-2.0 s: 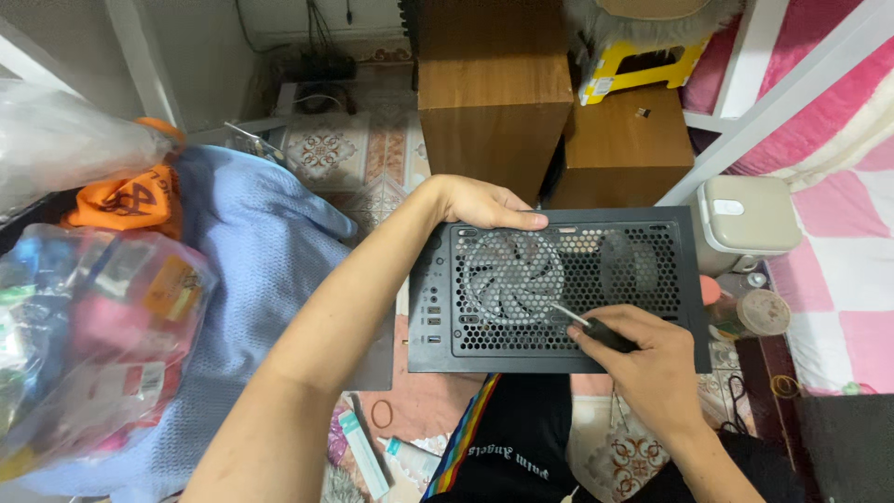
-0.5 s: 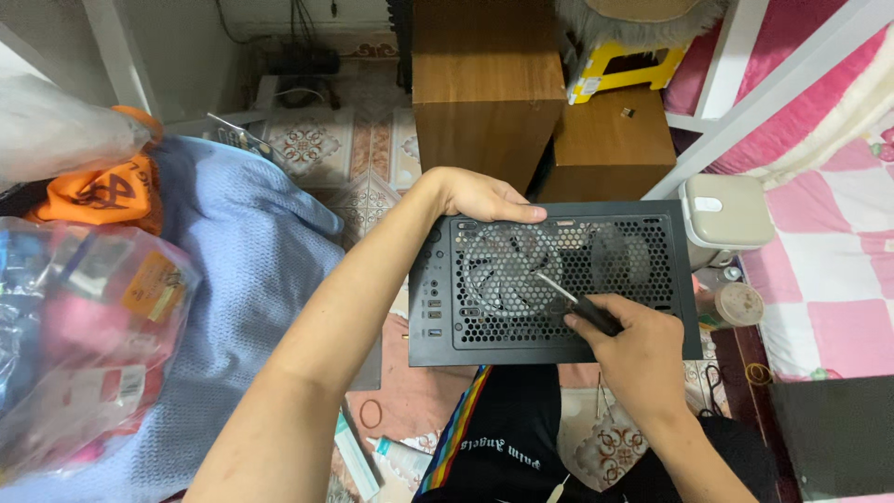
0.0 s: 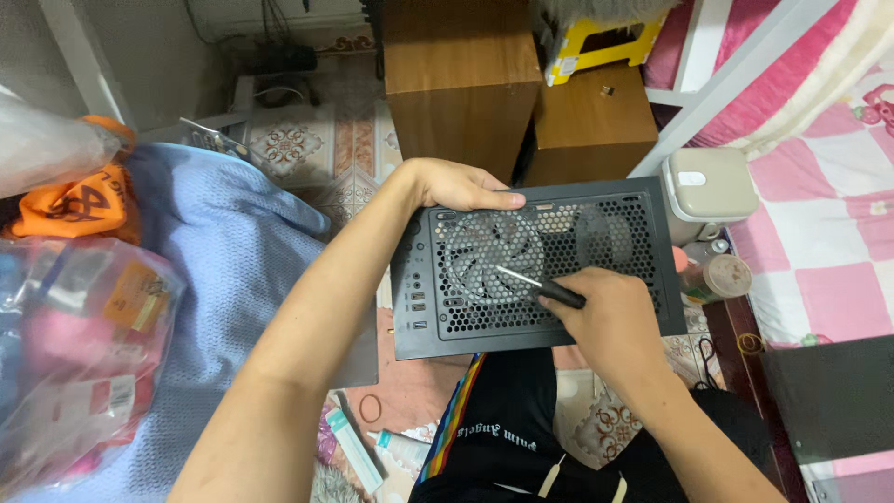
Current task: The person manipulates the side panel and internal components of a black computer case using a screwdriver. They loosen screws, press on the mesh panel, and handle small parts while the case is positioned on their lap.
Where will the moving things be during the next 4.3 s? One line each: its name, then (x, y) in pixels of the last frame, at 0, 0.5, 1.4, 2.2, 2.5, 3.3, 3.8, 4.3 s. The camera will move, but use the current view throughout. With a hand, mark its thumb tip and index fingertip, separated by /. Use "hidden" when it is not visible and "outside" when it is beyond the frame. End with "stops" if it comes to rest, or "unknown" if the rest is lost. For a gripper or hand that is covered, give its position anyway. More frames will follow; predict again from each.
black-handled screwdriver: (548, 288) (547, 279) (546, 274) (534, 286) (530, 290) (560, 287) (534, 306) (521, 302)
right hand: (546, 295)/(545, 286) (537, 294)/(556, 291) (534, 301)/(547, 294) (540, 297)/(543, 285) (548, 293)/(546, 286) (565, 295)/(553, 272) (562, 304)/(555, 294) (559, 298)/(534, 284)

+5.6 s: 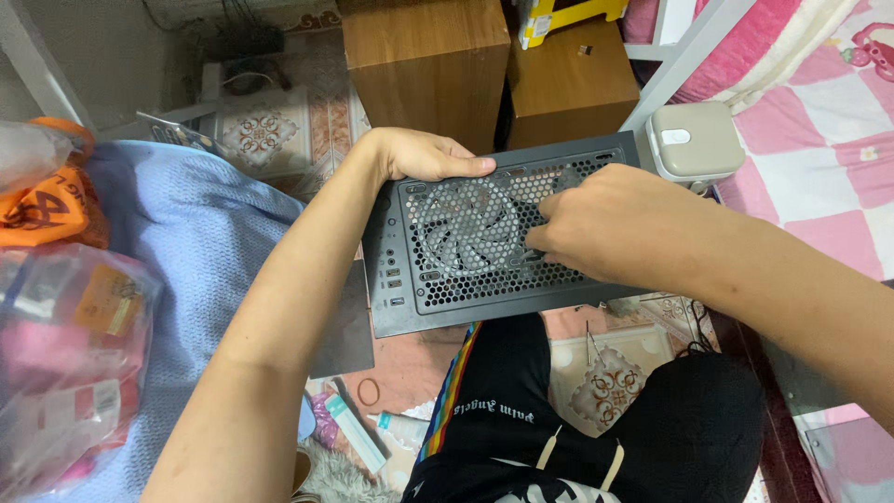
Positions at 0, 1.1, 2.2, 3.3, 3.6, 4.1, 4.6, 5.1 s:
black-handled screwdriver: (536, 251) hidden hidden (536, 240) (539, 242) (547, 236) (530, 242) hidden
left hand: (493, 164)/(489, 199) (496, 168)/(493, 190) (495, 165)/(492, 186) (493, 164)/(494, 184) (495, 163)/(503, 179) stops
right hand: (561, 245)/(573, 249) (568, 247)/(561, 255) (545, 231)/(556, 243) (539, 244)/(572, 243) (552, 235)/(554, 239) (544, 227)/(564, 231) (542, 238)/(553, 236) (573, 233)/(556, 241)

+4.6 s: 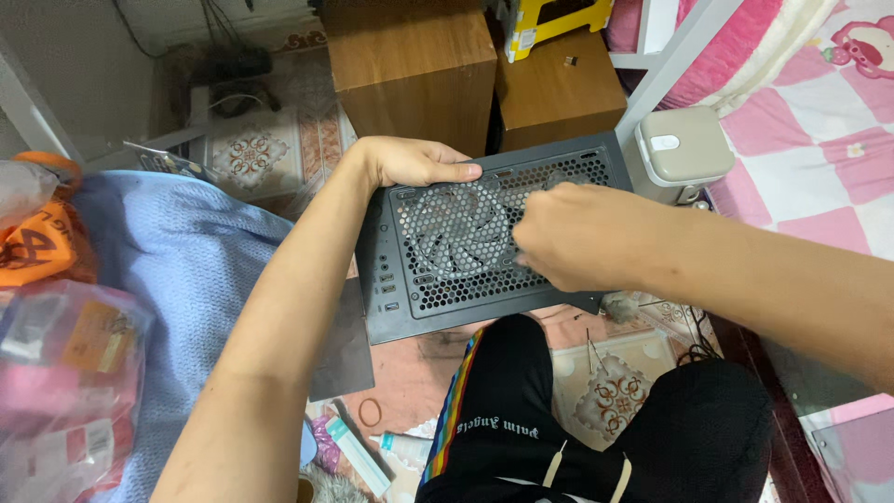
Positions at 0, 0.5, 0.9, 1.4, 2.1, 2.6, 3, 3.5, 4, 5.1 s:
black computer case: (499, 238) (498, 238) (502, 239) (494, 236) (495, 236) (495, 227) (493, 225) (488, 221) (478, 206) (492, 201)
black-handled screwdriver: (522, 256) hidden hidden hidden hidden hidden hidden hidden (731, 285) (597, 337)
left hand: (481, 175)/(492, 188) (483, 173)/(494, 187) (484, 174)/(491, 191) (488, 191)/(483, 201) (491, 182)/(488, 203) (490, 182)/(487, 203) (489, 178)/(486, 201) (487, 179)/(483, 200) (475, 154)/(464, 181) (448, 141)/(457, 157)
right hand: (534, 251)/(545, 249) (564, 245)/(548, 253) (547, 255)/(564, 274) (561, 253)/(543, 249) (522, 238)/(557, 249) (523, 214)/(539, 232) (559, 240)/(550, 248) (534, 236)/(555, 247) (691, 284)/(691, 304) (580, 330)/(586, 346)

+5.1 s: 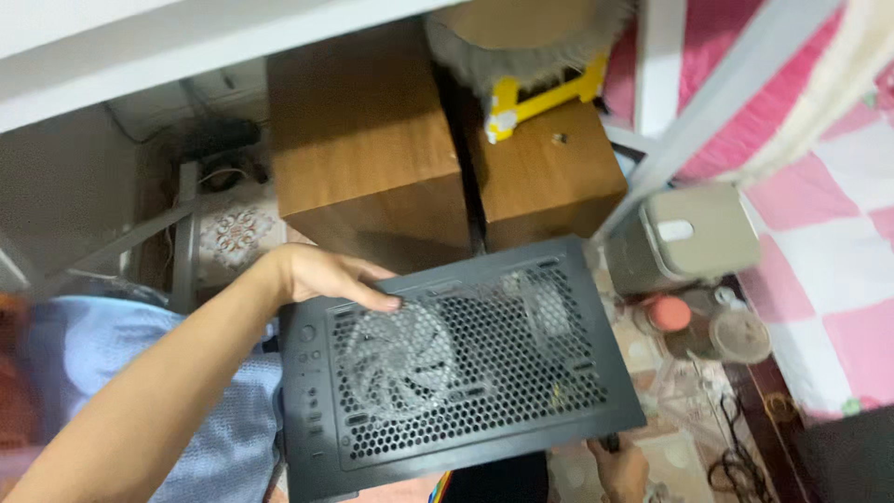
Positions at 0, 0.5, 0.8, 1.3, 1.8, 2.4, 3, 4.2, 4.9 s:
black computer case: (454, 366) (439, 359) (444, 368) (432, 365) (454, 362) (442, 361) (453, 366) stops
black-handled screwdriver: (610, 444) hidden hidden hidden hidden (451, 254) (433, 280) (412, 294) (424, 252)
left hand: (393, 308)/(417, 300) (389, 307)/(407, 303) (393, 290)/(403, 311) (393, 277)/(391, 311) (406, 280)/(412, 294) (402, 278)/(414, 291) (405, 280)/(417, 289) (403, 286)/(414, 292) (407, 277)/(417, 288)

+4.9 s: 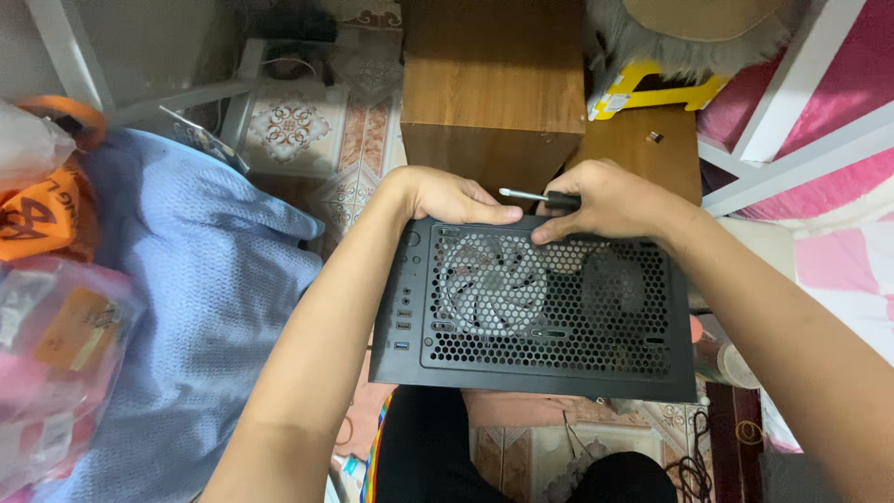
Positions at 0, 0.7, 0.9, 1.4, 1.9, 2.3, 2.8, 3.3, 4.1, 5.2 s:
black-handled screwdriver: (548, 200) (543, 200) (537, 202) (551, 201) (544, 203) (540, 207) (542, 208) (561, 200) (586, 225) (547, 231)
left hand: (519, 218)/(512, 232) (519, 216)/(510, 232) (520, 216)/(507, 233) (521, 219)/(514, 235) (518, 217)/(516, 228) (525, 217)/(519, 232) (524, 222)/(523, 229) (531, 249)/(533, 245) (534, 253)/(530, 252) (530, 245)/(527, 242)
right hand: (537, 240)/(542, 224) (540, 238)/(539, 239) (544, 236)/(547, 237) (545, 236)/(542, 238) (544, 239)/(543, 240) (540, 237)/(529, 225) (543, 237)/(523, 209) (550, 233)/(540, 201) (604, 234)/(590, 226) (563, 229)/(564, 221)

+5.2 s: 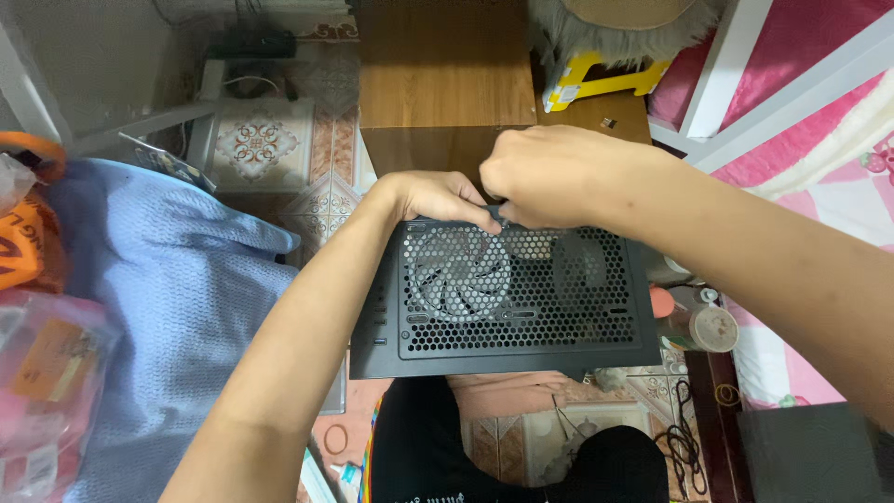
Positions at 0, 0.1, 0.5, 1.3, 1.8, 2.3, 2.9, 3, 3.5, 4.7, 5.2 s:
right hand: (517, 209)/(518, 201) (516, 213)/(517, 208) (527, 206)/(524, 202) (528, 207)/(509, 217) (522, 214)/(538, 223) (524, 216)/(517, 199) (534, 204)/(514, 208) (524, 208)/(520, 207) (536, 200)/(533, 206) (532, 209)/(513, 212) (519, 225)/(530, 212)

